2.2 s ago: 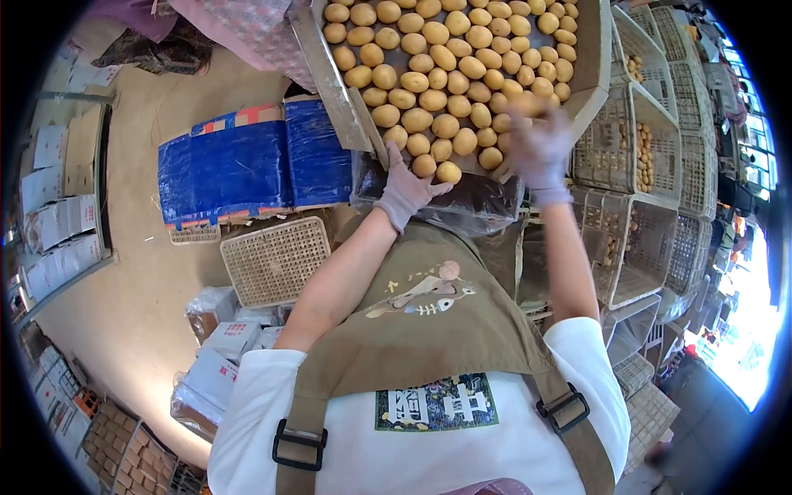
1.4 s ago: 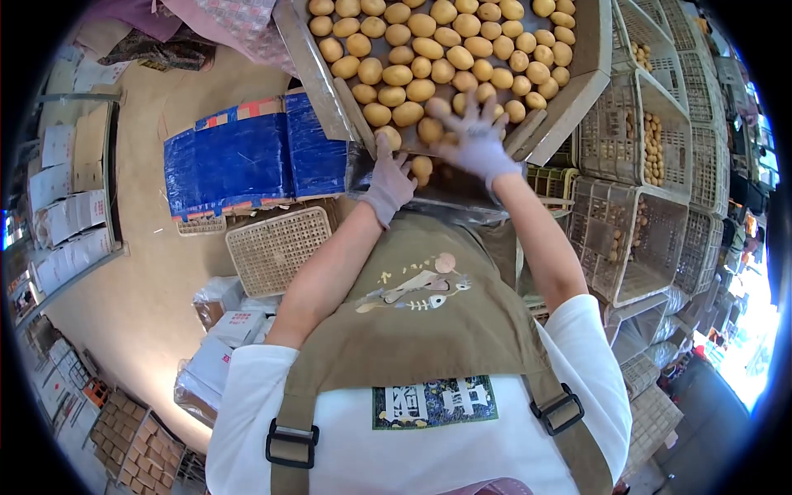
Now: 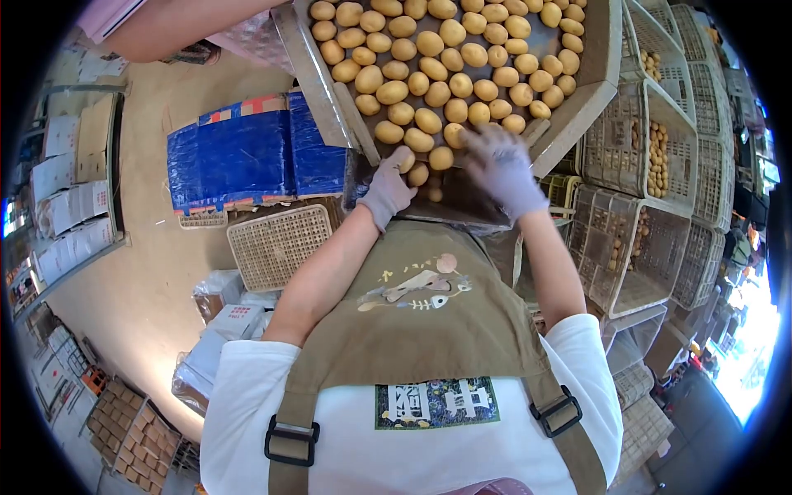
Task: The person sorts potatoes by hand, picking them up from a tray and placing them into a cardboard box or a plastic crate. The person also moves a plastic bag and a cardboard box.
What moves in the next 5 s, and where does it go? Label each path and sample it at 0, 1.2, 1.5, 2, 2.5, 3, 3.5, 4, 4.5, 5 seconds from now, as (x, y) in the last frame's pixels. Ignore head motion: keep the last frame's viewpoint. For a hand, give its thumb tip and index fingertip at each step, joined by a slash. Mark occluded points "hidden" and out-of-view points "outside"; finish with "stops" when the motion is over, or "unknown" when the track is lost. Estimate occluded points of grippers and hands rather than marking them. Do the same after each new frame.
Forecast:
large yellow potato: hidden (354, 97) (354, 97) (354, 97) (354, 97) (354, 97) (354, 97) (354, 97) (354, 97) (441, 101)
left hand: (402, 150)/(414, 144) (376, 132)/(411, 132) (376, 133)/(416, 132) (407, 152)/(417, 141) (377, 133)/(415, 133) (401, 148)/(409, 149) (378, 132)/(422, 133) (387, 137)/(421, 139) (388, 139)/(408, 140) (396, 134)/(426, 133)
right hand: (470, 155)/(465, 126) (444, 169)/(440, 129) (445, 169)/(442, 133) (475, 105)/(485, 77) (409, 144)/(403, 118) (458, 160)/(455, 122) (442, 165)/(438, 124) (447, 163)/(440, 138) (439, 140)/(440, 118) (426, 126)/(423, 97)

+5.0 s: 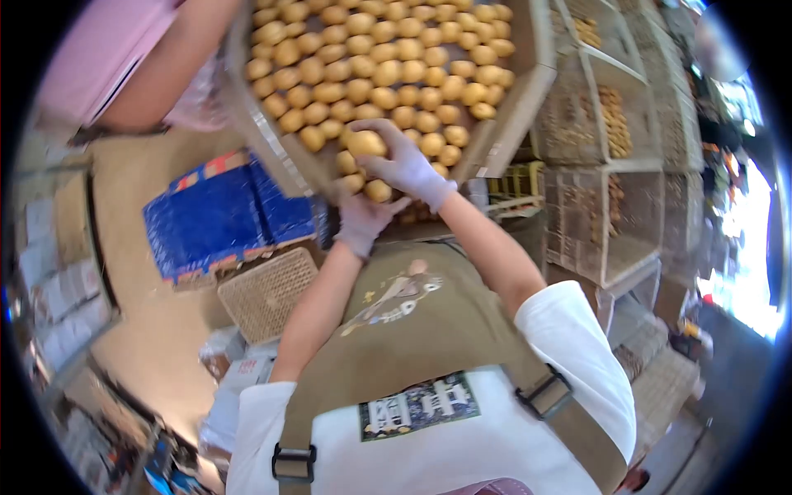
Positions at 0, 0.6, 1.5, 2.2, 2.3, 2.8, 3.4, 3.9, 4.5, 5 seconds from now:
large yellow potato: hidden hidden hidden hidden hidden hidden hidden hidden (353, 134) (388, 164)
left hand: (349, 171)/(378, 162) (364, 170)/(390, 160) (329, 171)/(371, 160) (335, 172)/(371, 163) stops
right hand: (372, 159)/(365, 131) (613, 237)/(614, 226) (421, 175)/(413, 146) (365, 169)/(362, 155) (358, 164)/(345, 146) (408, 162)/(401, 135) (409, 95)/(414, 73) (433, 140)/(435, 116) (345, 159)/(332, 137) (372, 170)/(374, 155)

